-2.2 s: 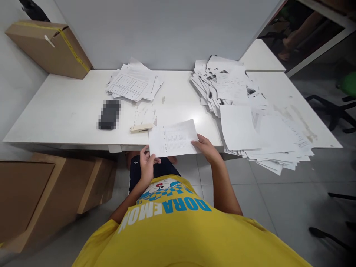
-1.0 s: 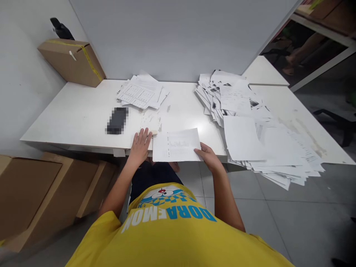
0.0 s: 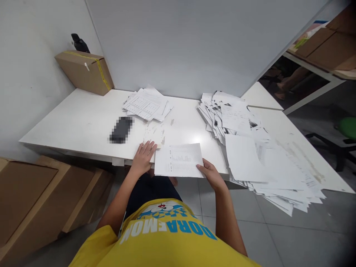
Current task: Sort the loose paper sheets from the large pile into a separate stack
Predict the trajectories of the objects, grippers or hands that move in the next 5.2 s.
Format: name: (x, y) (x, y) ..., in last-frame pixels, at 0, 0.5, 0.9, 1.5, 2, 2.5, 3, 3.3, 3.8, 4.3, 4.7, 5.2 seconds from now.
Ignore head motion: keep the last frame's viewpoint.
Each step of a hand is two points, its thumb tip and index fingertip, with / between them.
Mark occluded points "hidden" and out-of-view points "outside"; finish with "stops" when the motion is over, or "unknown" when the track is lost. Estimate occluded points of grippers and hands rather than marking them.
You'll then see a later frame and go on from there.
white paper with small print: (179, 160) (192, 117) (154, 108) (153, 105) stops
blank white paper: (244, 157) (244, 157) (244, 157) (244, 157) (244, 157) (244, 157) (244, 157) (244, 157) (241, 149) (252, 150) (249, 145) (204, 149)
left hand: (146, 159)/(156, 145) (149, 162)/(156, 145) (149, 162)/(156, 146) (148, 160)/(155, 145) (148, 157)/(155, 142) (149, 157)/(156, 141) (149, 157)/(155, 142) (149, 157)/(156, 141) (151, 158)/(157, 141) (152, 158)/(158, 141) (151, 157)/(157, 141) (163, 175)/(165, 163)
right hand: (197, 163)/(192, 158) (192, 128)/(191, 124) (159, 118)/(161, 120) (161, 119)/(161, 121) (162, 118)/(159, 120) (161, 119)/(159, 120) (162, 119)/(159, 120) (175, 114)/(172, 109) (237, 168)/(239, 160) (261, 169)/(263, 163) (237, 159)/(244, 157) (213, 168)/(205, 164)

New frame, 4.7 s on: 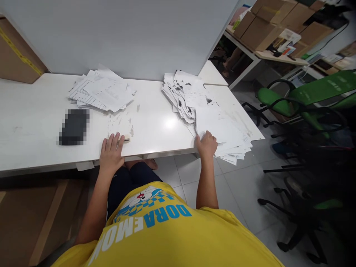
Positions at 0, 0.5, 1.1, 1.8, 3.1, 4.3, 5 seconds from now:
blank white paper: (206, 122) (172, 134) (157, 151) (156, 152) (155, 149) (104, 93) (106, 94)
left hand: (122, 155)/(124, 136) (138, 169)/(138, 157) (147, 162)/(146, 167) (139, 160)/(140, 170) (129, 154)/(133, 141) (123, 158)/(126, 139) (122, 154)/(125, 136)
right hand: (199, 136)/(204, 133) (182, 149)/(175, 147) (182, 162)/(180, 155) (174, 158)/(176, 154) (170, 155)/(175, 152) (108, 113)/(112, 111) (182, 104)/(194, 96)

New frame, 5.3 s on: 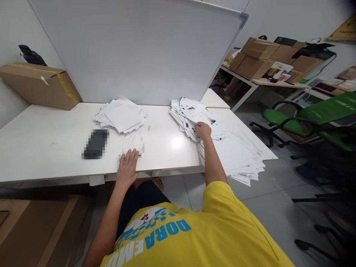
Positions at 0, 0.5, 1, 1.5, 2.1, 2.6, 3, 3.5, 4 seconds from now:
papers with small handwritten notes: (199, 116) (199, 116) (194, 114) (176, 162) (176, 170) (183, 171) (182, 171) (170, 174) (166, 167)
left hand: (135, 169)/(138, 152) (134, 168)/(138, 152) (136, 169)/(138, 152) (152, 177)/(163, 178) (159, 178)/(161, 174) (155, 173)/(157, 177) (151, 172)/(152, 174) (137, 172)/(148, 173) (153, 173)/(150, 168)
right hand: (196, 125)/(197, 124) (197, 123)/(202, 123) (206, 128)/(202, 119) (188, 171)/(184, 173) (198, 165)/(196, 161) (202, 170)/(199, 165) (205, 169)/(201, 166) (192, 165)/(188, 160) (188, 159)/(184, 154)

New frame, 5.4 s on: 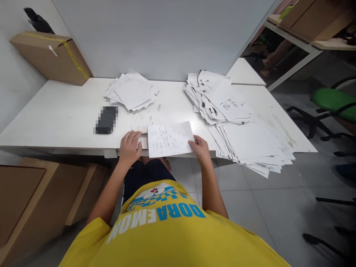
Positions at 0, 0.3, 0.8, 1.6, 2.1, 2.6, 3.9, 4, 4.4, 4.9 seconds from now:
papers with small handwritten notes: (171, 139) (172, 141) (170, 141) (168, 141) (168, 98) (137, 93) (131, 86) stops
paper with two large Chinese characters: (229, 103) (229, 103) (229, 103) (229, 103) (229, 103) (229, 103) (228, 100) (226, 101) (236, 124) (240, 125)
right hand: (189, 141)/(188, 137) (191, 142)/(189, 139) (189, 142)/(187, 139) (188, 141)/(186, 138) (187, 105)/(188, 103) (141, 103)/(147, 100) (230, 122)/(226, 120) (233, 123)/(228, 120) (247, 141)/(248, 137) (236, 146)/(243, 140)

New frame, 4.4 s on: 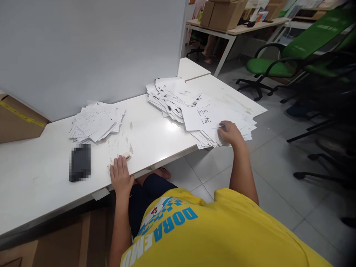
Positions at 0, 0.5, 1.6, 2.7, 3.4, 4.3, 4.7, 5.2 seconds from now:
paper with two large Chinese characters: (204, 117) (206, 118) (194, 123) (158, 142) (160, 145) (155, 156) stops
left hand: (129, 172)/(123, 156) (130, 171)/(123, 156) (131, 171)/(124, 156) (142, 171)/(137, 157) (156, 172)/(163, 159) (162, 176)/(162, 163) (175, 176)/(164, 158) (166, 178)/(164, 162)
right hand: (218, 129)/(217, 124) (212, 136)/(215, 129) (206, 141)/(203, 137) (185, 156)/(175, 156) (172, 163)/(163, 155) (180, 161)/(171, 149) (181, 166)/(174, 151) (181, 172)/(176, 169)

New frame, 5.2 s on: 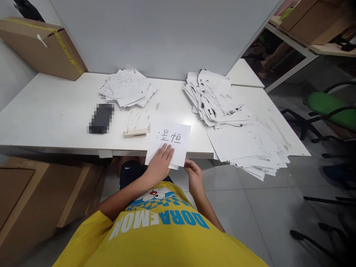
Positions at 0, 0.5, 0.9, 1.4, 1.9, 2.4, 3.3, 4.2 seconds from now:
paper with two large Chinese characters: (170, 142) (172, 154) (181, 138) (182, 133) (186, 129) (185, 128) (172, 146) (174, 144)
left hand: (170, 165)/(174, 151) (163, 174)/(175, 173) (160, 160)/(150, 143) (155, 141)/(156, 134) (120, 121)/(117, 114) (103, 118)/(96, 117) (137, 143)/(139, 133) (135, 140)/(141, 130)
right hand: (186, 167)/(183, 162) (181, 158)/(180, 154) (180, 149)/(182, 140) (192, 135)/(199, 130) (196, 136)/(199, 134) (195, 135)/(198, 132) (187, 147)/(187, 141) (190, 146)/(190, 140)

